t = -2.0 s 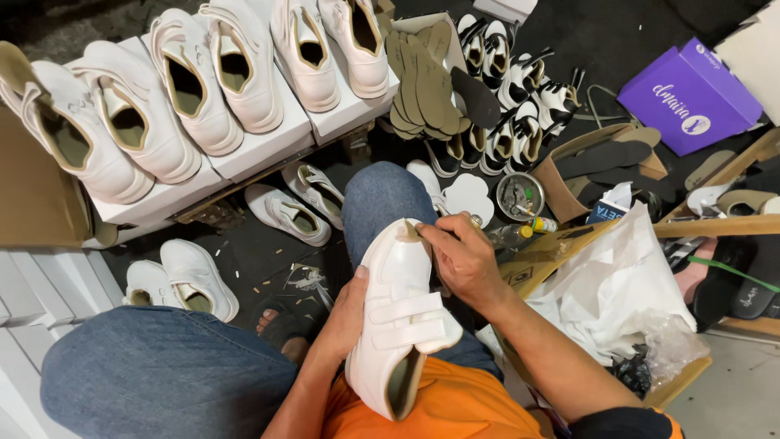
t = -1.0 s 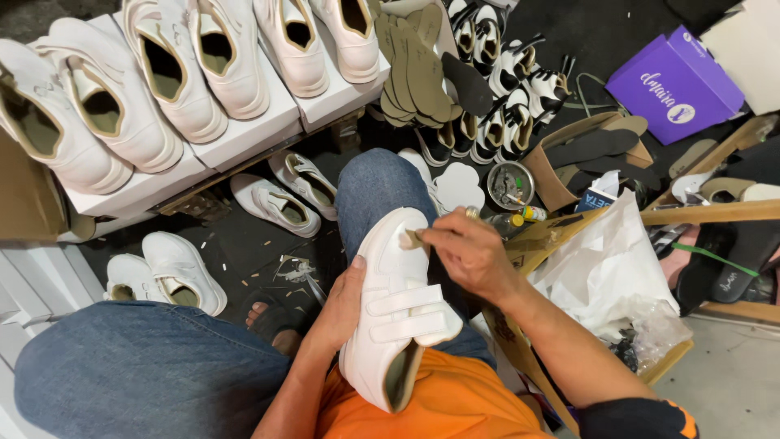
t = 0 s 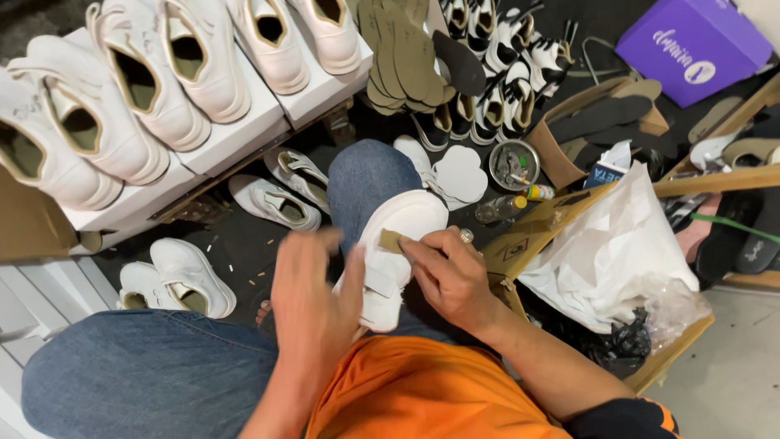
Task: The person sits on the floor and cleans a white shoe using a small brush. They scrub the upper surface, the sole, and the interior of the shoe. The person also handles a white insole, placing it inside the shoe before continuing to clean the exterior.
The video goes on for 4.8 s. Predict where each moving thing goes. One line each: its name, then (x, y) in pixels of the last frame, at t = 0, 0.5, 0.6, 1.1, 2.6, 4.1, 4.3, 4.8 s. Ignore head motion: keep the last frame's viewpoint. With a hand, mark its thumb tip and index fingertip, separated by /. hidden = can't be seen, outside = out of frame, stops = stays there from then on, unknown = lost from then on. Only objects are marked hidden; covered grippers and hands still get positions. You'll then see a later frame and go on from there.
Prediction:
tan cleaning strip: (392, 241) (398, 250) (401, 250) (413, 266) (409, 249) (414, 217) (420, 193) (431, 216)
left hand: (360, 259)/(342, 253) (341, 284)/(385, 256) (341, 271)/(391, 248) (366, 275)/(395, 251) (420, 296)/(427, 295) (373, 282)/(383, 255) (375, 282)/(380, 257) (381, 281)/(385, 256)
right hand: (415, 259)/(409, 246) (415, 272)/(406, 260) (415, 276)/(405, 263) (420, 275)/(406, 266) (423, 254)/(412, 255) (429, 230)/(425, 227) (434, 220)/(432, 222) (437, 232)/(440, 233)

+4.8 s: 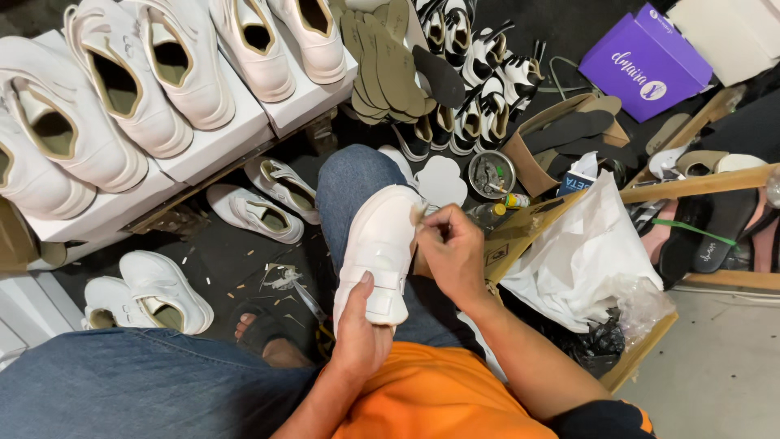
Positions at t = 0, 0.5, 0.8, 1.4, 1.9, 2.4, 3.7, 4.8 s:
white sneaker with velcro straps: (377, 259) (375, 257) (371, 257) (372, 257) (369, 253) (368, 251) (367, 246) (372, 243)
tan cleaning strip: (418, 217) (417, 224) (411, 237) (413, 230) (400, 237) (408, 234) (391, 278) (387, 226)
left hand: (369, 283)/(372, 258) (369, 281)/(370, 257) (362, 278)/(369, 254) (354, 278)/(364, 255) (341, 274)/(365, 250) (351, 276)/(365, 253) (315, 254)/(356, 239) (375, 271)/(368, 250)
right hand: (424, 233)/(428, 234) (423, 227)/(424, 228) (418, 244)/(420, 252) (412, 208)/(409, 203) (407, 245)/(400, 233) (407, 224)/(409, 225) (389, 272)/(382, 266) (396, 226)/(395, 217)

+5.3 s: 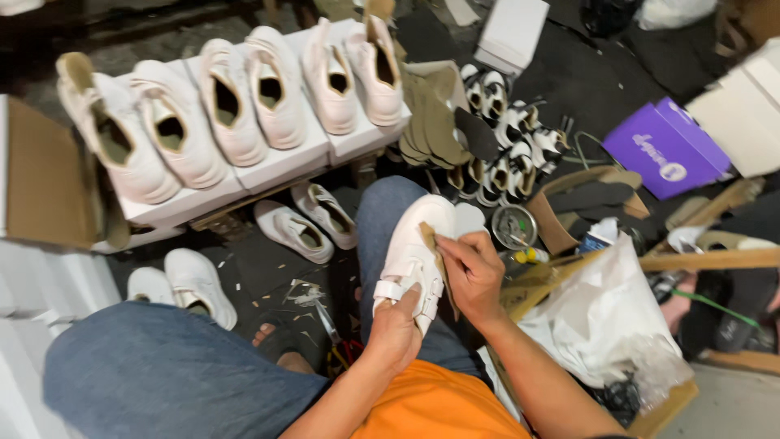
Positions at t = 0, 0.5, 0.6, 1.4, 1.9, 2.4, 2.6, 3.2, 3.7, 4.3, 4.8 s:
white sneaker with velcro straps: (411, 262) (379, 273) (382, 278) (391, 267) (397, 274) (395, 270) (393, 274) (389, 272) (385, 264) (423, 258) (416, 269)
tan cleaning strip: (438, 259) (446, 222) (443, 229) (393, 276) (410, 305) (418, 298) (447, 322) (472, 320) outside (446, 248) (434, 255)
left hand: (421, 290)/(415, 270) (407, 323)/(412, 311) (409, 332)/(413, 318) (406, 315)/(409, 315) (411, 309)/(413, 295) (375, 281)/(376, 276) (409, 294)/(407, 288) (413, 306)/(410, 306) (404, 304)/(407, 301) (419, 276)/(433, 268) (410, 281)/(407, 276)
right hand: (445, 248)/(442, 239) (453, 224)/(452, 214) (445, 236)/(445, 223) (399, 266)/(393, 269) (414, 316)/(404, 323) (426, 314)/(413, 321) (433, 311)/(423, 307) (473, 288)/(473, 282) outside (455, 237)/(450, 230) (445, 245)/(440, 239)

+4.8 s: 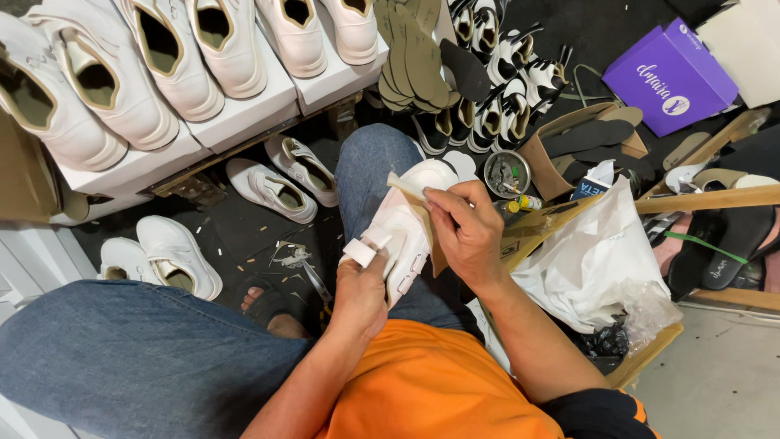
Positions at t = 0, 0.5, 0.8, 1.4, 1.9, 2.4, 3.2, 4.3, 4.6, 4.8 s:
white sneaker with velcro straps: (402, 232) (409, 227) (407, 224) (391, 212) (371, 193) (366, 186) (344, 202) (389, 238) (397, 235) (403, 238)
tan cleaning strip: (422, 217) (428, 248) (435, 198) (411, 213) (399, 201) (387, 273) (362, 253) (411, 167) (418, 177) (464, 153)
left hand: (396, 245)/(394, 240) (406, 251)/(398, 237) (398, 244)/(391, 228) (363, 223)/(370, 211) (363, 224)/(362, 193) (365, 216)/(355, 191) (339, 220)/(331, 200) (419, 280)/(430, 259) (426, 284)/(440, 268) (429, 291)/(437, 283)
right hand: (433, 206)/(427, 199) (434, 233)/(429, 230) (443, 191)/(439, 189) (422, 204)/(418, 200) (405, 203)/(398, 203) (388, 254)/(385, 254) (372, 274)/(366, 274) (421, 189)/(417, 193) (427, 202)/(428, 198) (460, 185)/(463, 180)

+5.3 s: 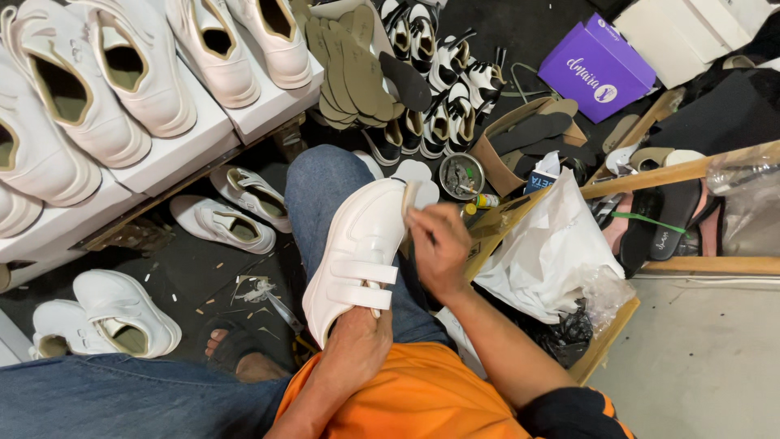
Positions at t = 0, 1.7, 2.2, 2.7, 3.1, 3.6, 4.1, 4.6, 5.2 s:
white sneaker with velcro straps: (357, 260) (318, 255) (276, 267) (280, 265) (304, 275) (309, 268) (303, 276) stops
tan cleaning strip: (411, 207) (325, 285) (324, 229) (298, 269) (297, 258) (308, 260) (331, 280) (322, 274) (305, 270)
left hand: (389, 306)/(397, 287) (323, 301)/(329, 313) (303, 312)/(309, 337) (285, 305)/(273, 331) (298, 299)/(304, 295) (303, 287)/(311, 274) (292, 290)/(297, 273) (289, 289)/(295, 263) (295, 298)/(312, 270)
right hand: (406, 228)/(408, 221) (334, 307)/(330, 305) (335, 258)/(329, 250) (321, 290)/(306, 286) (322, 287)/(304, 289) (330, 290)/(309, 288) (347, 298)/(326, 300) (344, 301)/(325, 297) (323, 307)/(309, 293)

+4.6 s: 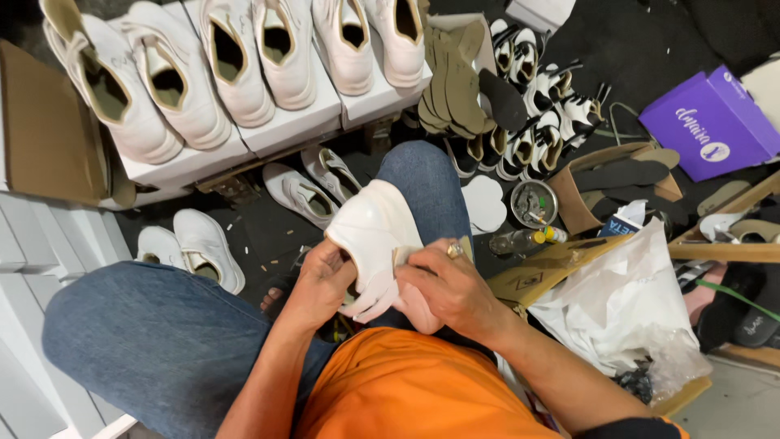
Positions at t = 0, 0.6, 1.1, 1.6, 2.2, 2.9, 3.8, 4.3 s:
white sneaker with velcro straps: (380, 251) (381, 252) (385, 250) (360, 255) (328, 230) (315, 249) (311, 247) (303, 259)
tan cleaning strip: (401, 257) (388, 250) (397, 248) (402, 276) (371, 241) (377, 230) (366, 277) (351, 279)
left hand: (364, 265)/(375, 243) (369, 273)/(391, 252) (363, 274)/(389, 248) (319, 247)/(339, 237) (357, 284)/(355, 275) (376, 294)/(370, 309) (363, 315)/(371, 316) (376, 328)/(352, 347)
right hand: (416, 287)/(398, 279) (397, 287)/(386, 272) (411, 283)/(390, 269) (415, 300)/(404, 284) (372, 234)/(369, 220) (386, 254)/(377, 249) (371, 285)/(359, 277) (322, 251)/(314, 244)

